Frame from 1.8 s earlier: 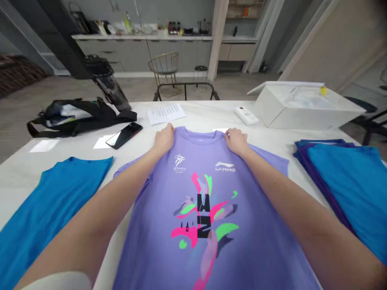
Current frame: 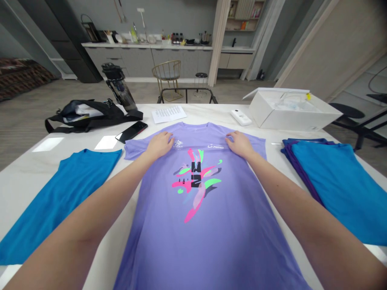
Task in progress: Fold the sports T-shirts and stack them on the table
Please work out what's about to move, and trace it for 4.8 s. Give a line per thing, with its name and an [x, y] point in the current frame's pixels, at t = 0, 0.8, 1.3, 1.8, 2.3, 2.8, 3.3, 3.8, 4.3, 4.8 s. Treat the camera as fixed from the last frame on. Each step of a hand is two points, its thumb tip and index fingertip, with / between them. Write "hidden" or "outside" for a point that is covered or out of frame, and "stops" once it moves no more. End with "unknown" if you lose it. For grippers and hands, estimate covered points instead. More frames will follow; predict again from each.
lavender printed sports T-shirt: [196, 189] [198, 188] [199, 183] [201, 185] [205, 195] [207, 210] [207, 212] [207, 221] [206, 216] [207, 221]
left hand: [173, 139]/[173, 137] [172, 130]/[168, 123] [166, 139]/[163, 131] [184, 164]/[183, 153] [201, 259]/[204, 245] outside/[157, 284] outside/[144, 286] outside/[117, 286] outside outside
right hand: [227, 139]/[227, 136] [221, 128]/[224, 126] [229, 138]/[233, 133] [221, 160]/[224, 150] [219, 251]/[216, 244] outside/[291, 268] [309, 285]/[304, 274] outside/[317, 272] outside/[320, 285] outside

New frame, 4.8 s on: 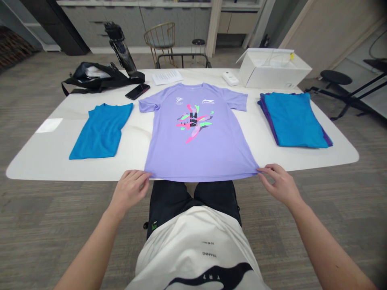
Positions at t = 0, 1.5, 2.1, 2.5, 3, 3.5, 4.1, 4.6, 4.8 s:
lavender printed sports T-shirt: [197, 130] [196, 138] [195, 140] [194, 142] [194, 141] [194, 121] [193, 138] [190, 139] [189, 140]
left hand: [147, 178]/[153, 175] [157, 103]/[155, 105] [171, 97]/[167, 95] [204, 85]/[205, 83] [212, 86]/[213, 86] unknown
right hand: [260, 174]/[256, 169] [236, 100]/[238, 102] [231, 95]/[235, 95] [246, 93]/[246, 94] [248, 92]/[249, 94] [193, 64]/[194, 72] [197, 88]/[197, 89] [203, 78]/[202, 79] [202, 82]/[202, 79]

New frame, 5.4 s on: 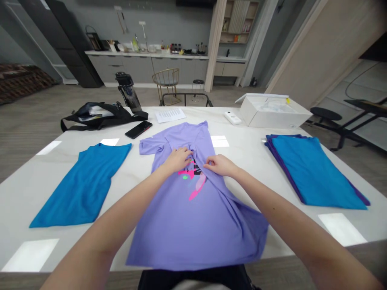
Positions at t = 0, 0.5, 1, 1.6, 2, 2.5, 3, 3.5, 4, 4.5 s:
lavender printed sports T-shirt: [192, 183] [190, 182] [189, 193] [190, 197] [188, 196] [189, 199] [189, 198] [187, 184] stops
left hand: [191, 159]/[193, 156] [207, 196]/[211, 189] [227, 237]/[236, 225] [207, 274]/[217, 270] [205, 286]/[208, 285] [210, 289]/[217, 282] [197, 286]/[201, 286] [198, 189]/[199, 185] [175, 136]/[170, 136] [175, 127]/[171, 126]
right hand: [203, 167]/[207, 167] [236, 212]/[244, 212] [250, 260]/[239, 245] [258, 273]/[247, 266] [253, 282]/[252, 285] [260, 283]/outside [245, 285]/outside [216, 181]/[216, 181] [209, 130]/[206, 124] [207, 123]/[208, 124]

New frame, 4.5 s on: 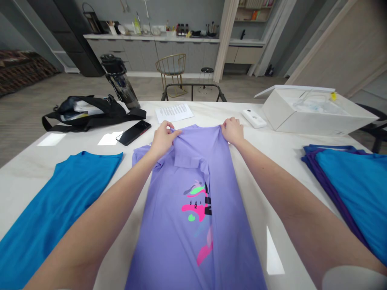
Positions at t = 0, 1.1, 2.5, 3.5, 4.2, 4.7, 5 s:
lavender printed sports T-shirt: [195, 213] [197, 207] [199, 207] [201, 203] [203, 203] [203, 206] [205, 210]
left hand: [180, 133]/[175, 131] [141, 147]/[136, 148] [183, 141]/[184, 139] [183, 132]/[186, 131] [186, 123]/[190, 118] [193, 169]/[188, 167] [187, 189]/[186, 182]
right hand: [222, 126]/[223, 127] [175, 132]/[174, 132] [214, 158]/[214, 155] [220, 138]/[222, 140] [221, 134]/[224, 133] [198, 167]/[191, 160] [197, 170]/[196, 168]

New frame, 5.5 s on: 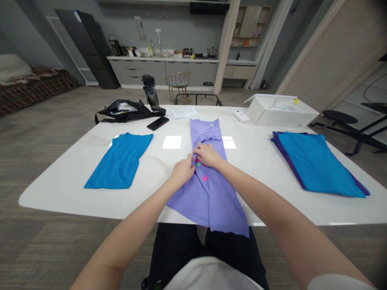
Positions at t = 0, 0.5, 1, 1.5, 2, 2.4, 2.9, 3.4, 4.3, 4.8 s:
lavender printed sports T-shirt: [208, 168] [210, 170] [210, 171] [211, 170] [213, 170] stops
left hand: [193, 166]/[192, 161] [189, 189]/[189, 184] [189, 225]/[196, 221] [188, 225]/[194, 222] [193, 227]/[196, 228] [195, 226]/[195, 230] [193, 234]/[199, 232] [189, 239]/[200, 233] [199, 242]/[195, 256] [182, 238]/[192, 234]
right hand: [199, 155]/[194, 153] [202, 169]/[197, 164] [206, 194]/[203, 192] [212, 210]/[209, 207] [211, 224]/[206, 217] [203, 229]/[203, 214] [225, 222]/[216, 219] [226, 242]/[221, 236] [245, 246]/[253, 260] [259, 242]/[249, 235]

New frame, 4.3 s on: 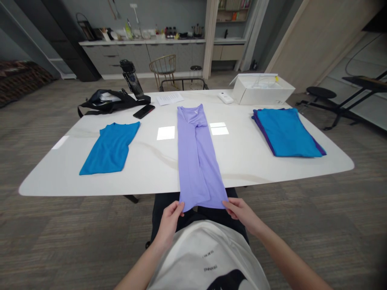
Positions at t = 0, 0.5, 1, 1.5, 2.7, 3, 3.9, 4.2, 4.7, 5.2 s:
lavender printed sports T-shirt: [197, 150] [196, 149] [197, 149] [195, 139] [193, 117] [194, 127] [194, 129] [193, 125] stops
left hand: [184, 202]/[182, 213] [172, 203]/[179, 199] [180, 196]/[187, 198] [187, 143]/[184, 146] [181, 92]/[180, 92] [187, 106]/[189, 101] [187, 111]/[184, 107] [191, 117]/[193, 114] [192, 128]/[193, 124] [189, 141]/[189, 134]
right hand: [221, 200]/[229, 211] [235, 198]/[227, 195] [228, 191]/[223, 193] [209, 142]/[214, 148] [204, 94]/[206, 95] [197, 107]/[196, 104] [195, 110]/[197, 107] [193, 116]/[192, 112] [194, 126]/[193, 122] [196, 138]/[195, 132]

